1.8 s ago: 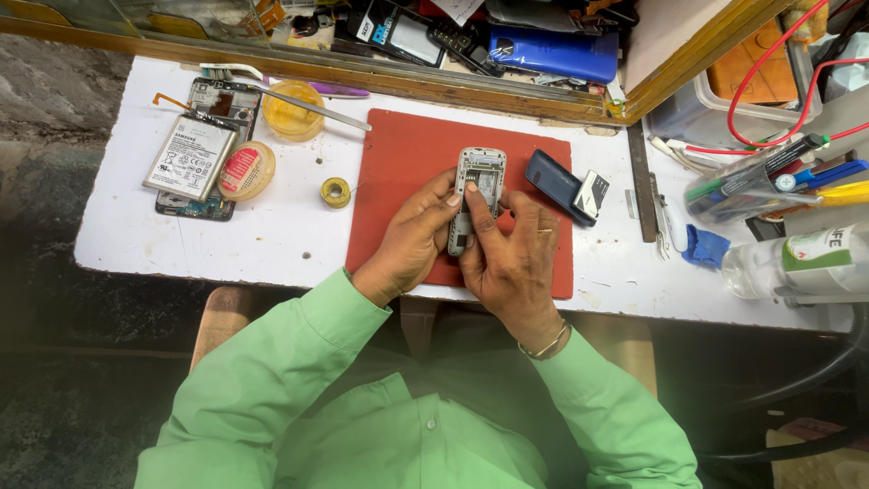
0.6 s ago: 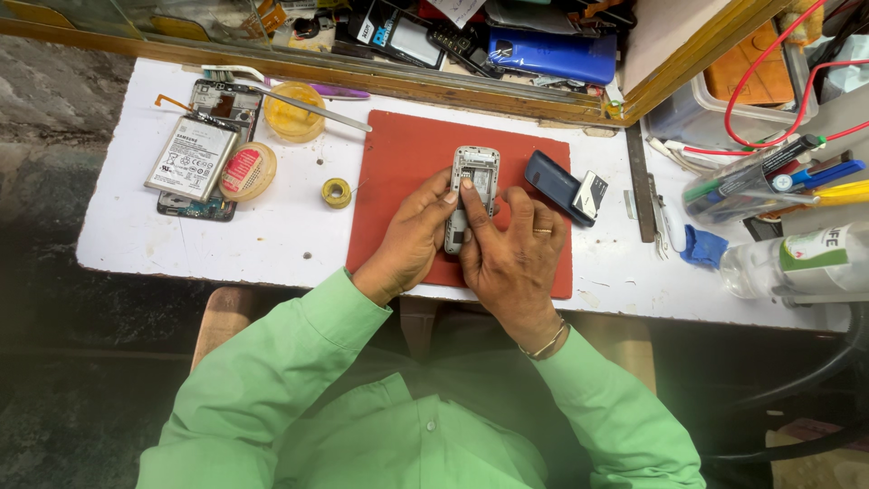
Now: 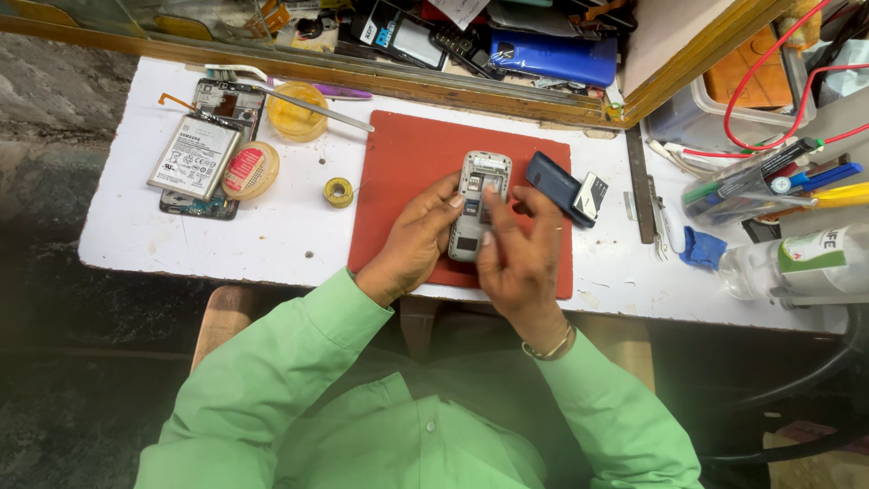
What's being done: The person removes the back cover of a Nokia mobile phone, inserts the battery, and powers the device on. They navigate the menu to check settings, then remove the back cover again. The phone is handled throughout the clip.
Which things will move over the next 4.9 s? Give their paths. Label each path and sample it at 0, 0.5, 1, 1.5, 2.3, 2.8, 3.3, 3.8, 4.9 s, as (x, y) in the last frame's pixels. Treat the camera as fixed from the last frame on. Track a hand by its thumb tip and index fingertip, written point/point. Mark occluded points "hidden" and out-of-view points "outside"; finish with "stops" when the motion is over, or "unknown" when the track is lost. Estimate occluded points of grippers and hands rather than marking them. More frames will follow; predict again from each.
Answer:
right hand: (490, 231)/(491, 188) (499, 218)/(510, 197) (495, 220)/(511, 211) (483, 202)/(491, 188) (486, 194)/(488, 188) (487, 198)/(487, 189) (490, 193)/(493, 183) (530, 214)/(531, 203) (584, 207)/(611, 165)

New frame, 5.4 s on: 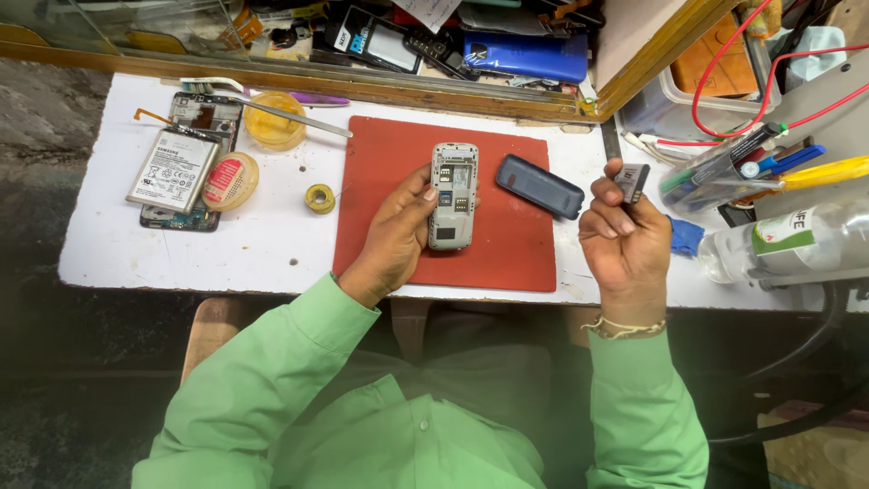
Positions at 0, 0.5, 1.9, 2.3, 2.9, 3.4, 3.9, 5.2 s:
dark blue keypad phone: (452, 196) (451, 195) (454, 201) (460, 202) (465, 179) (470, 184) stops
small black and white battery: (629, 183) (510, 203) (454, 194) (460, 190) hidden hidden hidden hidden
left hand: (431, 190)/(452, 166) (427, 187)/(451, 165) (444, 195)/(457, 174) (450, 200)/(461, 172) (461, 213)/(449, 158) (448, 203)/(454, 165) stops
right hand: (631, 183)/(617, 168) (518, 217)/(524, 202) (447, 228)/(461, 190) (459, 219)/(495, 165) (498, 210)/(497, 169) (492, 204)/(477, 186) stops

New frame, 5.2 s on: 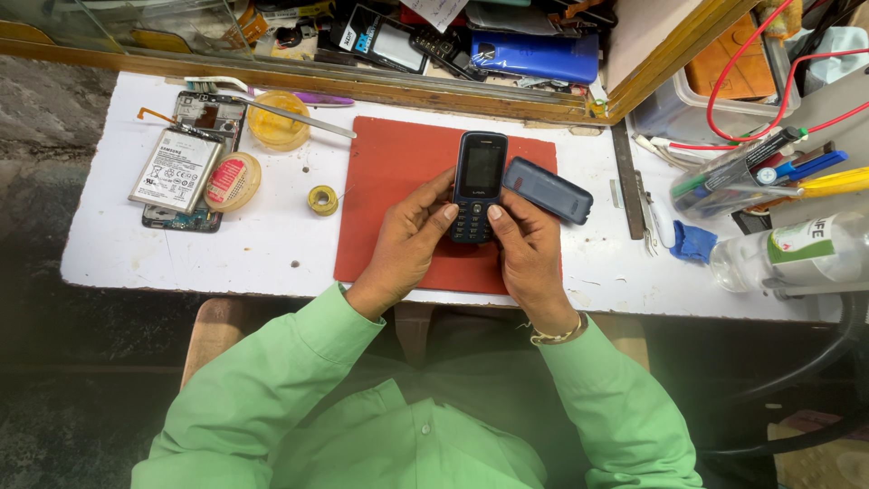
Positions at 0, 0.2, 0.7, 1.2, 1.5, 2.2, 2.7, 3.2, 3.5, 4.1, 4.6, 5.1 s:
dark blue keypad phone: (478, 187) (478, 188) (479, 187) (478, 187) (477, 187) (476, 188) (477, 187) (464, 192) (452, 198) stops
right hand: (494, 209)/(480, 187) (495, 208)/(481, 187) (494, 209)/(480, 187) (493, 209)/(479, 188) (493, 208)/(479, 187) (493, 209)/(479, 188) (493, 210)/(477, 190) (483, 216)/(472, 194) (472, 220)/(471, 197) (682, 210)/(692, 198) (826, 210)/(845, 203) (748, 202)/(785, 192)

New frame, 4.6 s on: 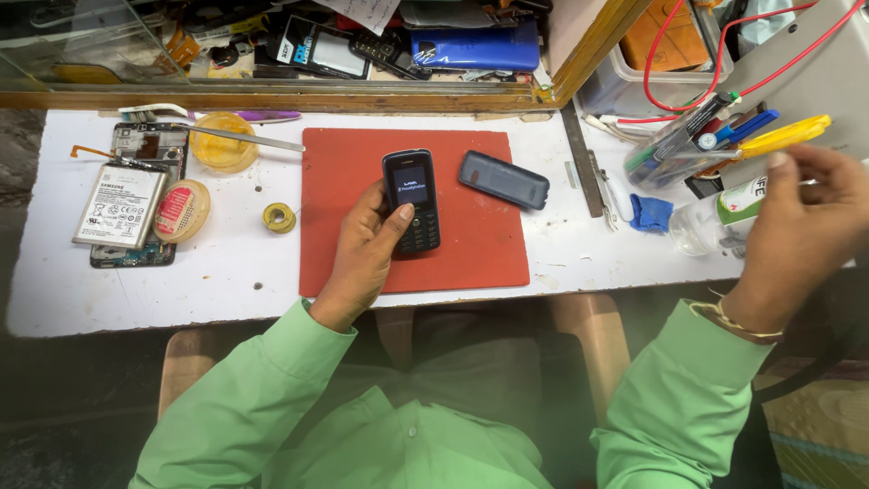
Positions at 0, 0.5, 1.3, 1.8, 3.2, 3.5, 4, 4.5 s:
dark blue keypad phone: (411, 201) (416, 200) (419, 200) (417, 200) (419, 204) (418, 204) (425, 206) (440, 223)
metal tweezers: (602, 189) (602, 189) (602, 189) (602, 189) hidden (603, 173) (650, 159) (513, 194)
silver craft knife: hidden (709, 156) (710, 156) (651, 185) (559, 155) stops
left hand: (409, 207)/(412, 177) (412, 207)/(417, 177) (415, 205)/(421, 175) (416, 205)/(423, 179) (418, 208)/(423, 183) (418, 207)/(423, 181) (422, 210)/(427, 183) (442, 228)/(448, 202)
right hand: (773, 167)/(790, 158) (701, 167)/(734, 154) (731, 166)/(741, 155) (696, 189)/(709, 181) (556, 173)/(579, 163) (599, 190)/(609, 176) (627, 186)/(629, 172) (511, 203)/(519, 185)

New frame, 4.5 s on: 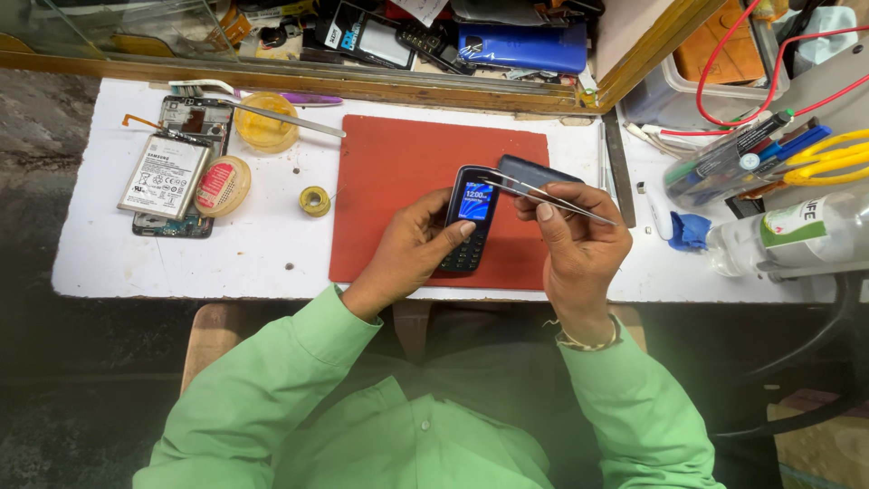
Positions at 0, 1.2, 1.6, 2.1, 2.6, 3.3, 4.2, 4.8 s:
dark blue keypad phone: (467, 220) (470, 223) (469, 223) (468, 220) (419, 162) (417, 172) (450, 204) (451, 202)
metal tweezers: (546, 197) (544, 211) (544, 211) (564, 209) (726, 188) (694, 158) (664, 176) (642, 189)
left hand: (469, 225)/(477, 200) (471, 228)/(476, 201) (468, 226)/(476, 201) (468, 224)/(474, 203) (402, 189)/(428, 150) (420, 181)/(406, 148) (438, 197)/(442, 159) (441, 195)/(441, 155)
right hand: (544, 206)/(554, 189) (533, 216)/(545, 201) (533, 215)/(543, 201) (553, 208)/(564, 198) (711, 177)/(720, 176) (675, 169)/(686, 179) (569, 189)/(587, 168) (517, 197)/(532, 164)

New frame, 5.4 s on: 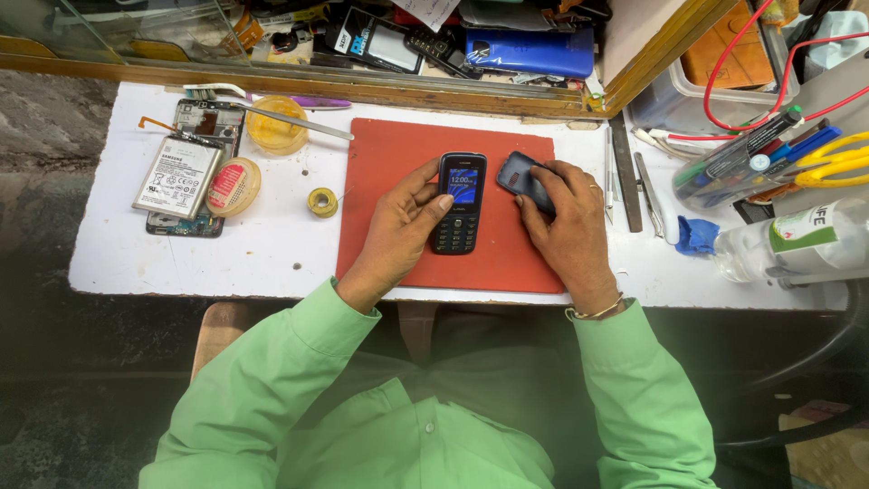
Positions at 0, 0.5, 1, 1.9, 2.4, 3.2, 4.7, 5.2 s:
dark blue keypad phone: (459, 204) (459, 204) (458, 203) (459, 200) (465, 204) (485, 192) (494, 184) (498, 181)
dark blue phone back cover: (534, 185) (532, 185) (534, 187) (496, 213) (495, 202) hidden hidden hidden
left hand: (447, 197)/(448, 157) (442, 194)/(448, 157) (443, 195)/(447, 158) (446, 198)/(449, 173) (448, 199)/(452, 172) (472, 227)/(466, 151) (480, 237)/(462, 151) (474, 234)/(476, 159)
right hand: (520, 201)/(534, 172) (519, 201)/(537, 166) (518, 201)/(545, 154) (512, 207)/(510, 184) (499, 215)/(502, 175) (483, 219)/(504, 157) (499, 214)/(511, 158) (503, 209)/(512, 157)

